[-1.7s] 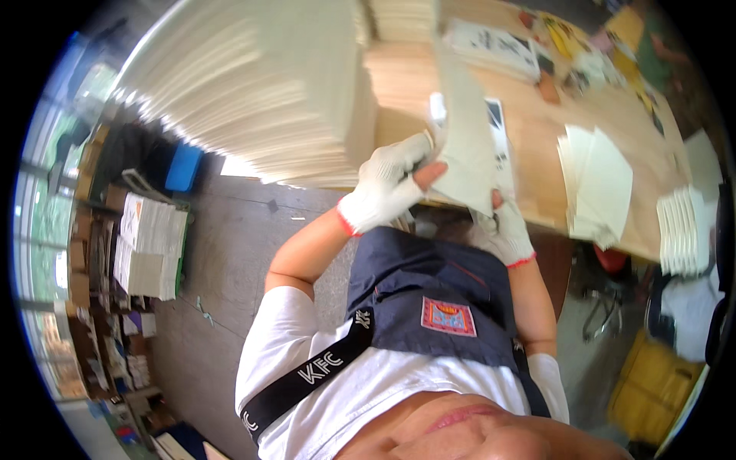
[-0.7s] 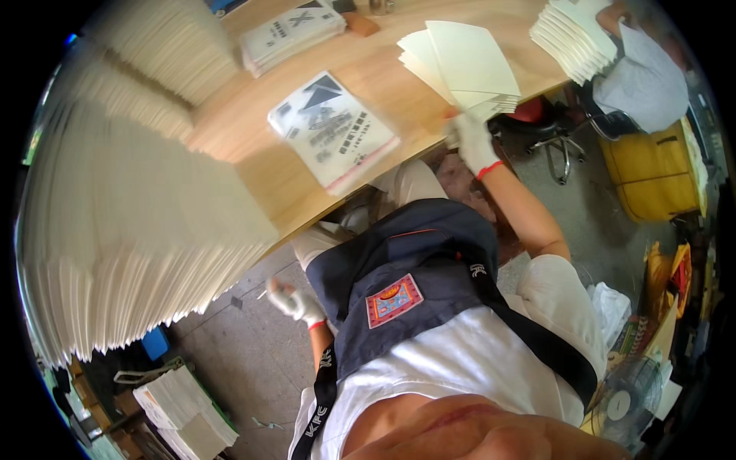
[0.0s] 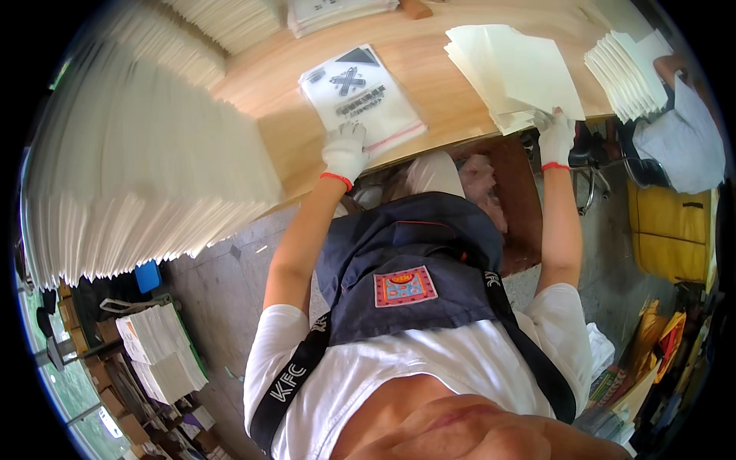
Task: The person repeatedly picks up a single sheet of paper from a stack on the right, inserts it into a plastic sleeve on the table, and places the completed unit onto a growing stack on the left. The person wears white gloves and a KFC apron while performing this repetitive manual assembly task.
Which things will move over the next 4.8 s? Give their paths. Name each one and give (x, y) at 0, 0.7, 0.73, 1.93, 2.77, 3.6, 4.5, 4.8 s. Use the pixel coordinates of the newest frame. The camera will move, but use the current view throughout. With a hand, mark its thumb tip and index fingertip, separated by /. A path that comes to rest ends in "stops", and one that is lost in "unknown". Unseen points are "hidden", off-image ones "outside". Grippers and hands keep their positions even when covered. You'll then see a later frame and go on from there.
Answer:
cream paper sheet: (536, 75) (420, 156) (418, 156) (402, 163) (359, 126) (364, 129) (316, 138) (121, 118)
clear printed plastic sleeve: (361, 101) (352, 100) (351, 100) (349, 112) (373, 129) (373, 134) (349, 126) (130, 108)
left hand: (361, 145)/(357, 133) (344, 139)/(345, 135) (344, 134)/(344, 132) (359, 161)/(359, 161) (388, 189)/(394, 186) (349, 202)/(347, 194) (349, 160)/(345, 165) (124, 247)/(109, 236)
right hand: (553, 110)/(553, 104) (476, 170)/(474, 165) (475, 170)/(474, 166) (471, 176)/(468, 170) (415, 173)/(400, 173) (496, 197)/(497, 192) (420, 150)/(415, 155) (298, 62)/(282, 56)

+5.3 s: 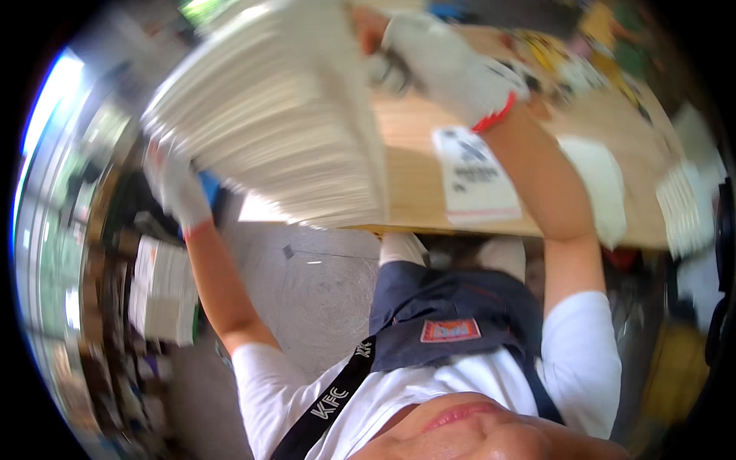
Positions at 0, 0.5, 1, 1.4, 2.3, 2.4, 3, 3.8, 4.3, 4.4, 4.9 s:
cream paper sheet: (600, 184) (600, 184) (596, 195) (593, 204) (512, 234) (512, 233) (491, 228) (478, 191) (474, 196) stops
clear printed plastic sleeve: (474, 175) (474, 175) (474, 175) (477, 175) (474, 167) (474, 166) (477, 194) (476, 197) (473, 202) (474, 202) (469, 207)
left hand: (180, 151)/(171, 138) (396, 272)/(401, 267) (447, 244)/(451, 237) (450, 206)/(456, 195) (451, 197)/(464, 189) (455, 205)/(463, 192) (490, 265)/(490, 257) (436, 249)/(438, 248) (435, 250)/(437, 252) stops
right hand: (362, 41)/(357, 64) (591, 234)/(584, 232) (594, 237)/(591, 238) (605, 254)/(609, 241) (528, 281)/(529, 270) (525, 278)/(526, 269) (502, 273)/(498, 268) (479, 253)/(478, 249) (452, 254)/(451, 250) (450, 257)/(449, 255) (533, 282)/(537, 272)

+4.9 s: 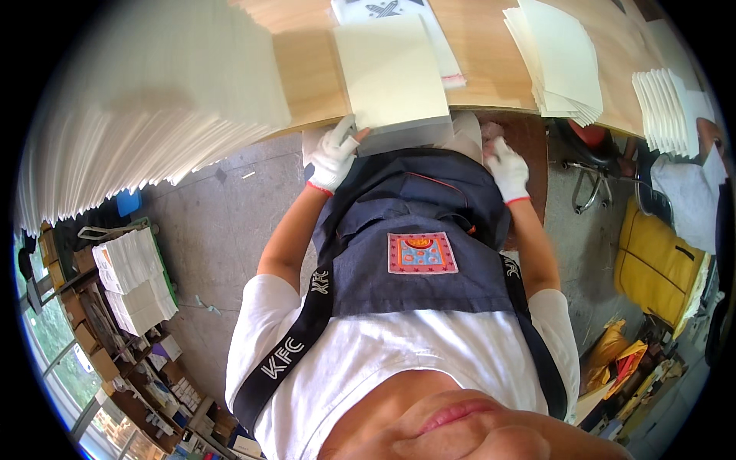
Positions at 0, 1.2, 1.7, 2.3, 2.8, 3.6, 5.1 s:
cream paper sheet: (559, 55) (559, 55) (559, 55) (568, 59) (565, 74) (554, 53) (574, 63)
clear printed plastic sleeve: (385, 9) (385, 9) (385, 9) (385, 9) (385, 9) (407, 40) (412, 44)

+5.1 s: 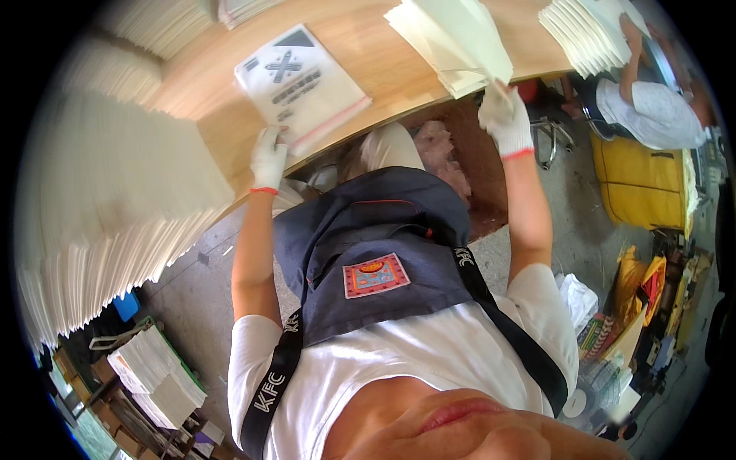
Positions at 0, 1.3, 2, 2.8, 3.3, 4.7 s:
cream paper sheet: (462, 32) (449, 30) (417, 57) (369, 137) (362, 155) (303, 119)
clear printed plastic sleeve: (302, 91) (299, 91) (291, 95) (279, 93) (289, 106) (300, 130)
left hand: (279, 145)/(286, 131) (280, 143)/(285, 131) (282, 139)/(284, 129) (279, 133)/(282, 119) (346, 137)/(338, 128) (298, 196)/(294, 192)
right hand: (504, 85)/(493, 83) (504, 48)/(497, 49) (480, 71)/(470, 61) (420, 162)/(413, 147) (403, 192)/(398, 188) (463, 163)/(463, 160)

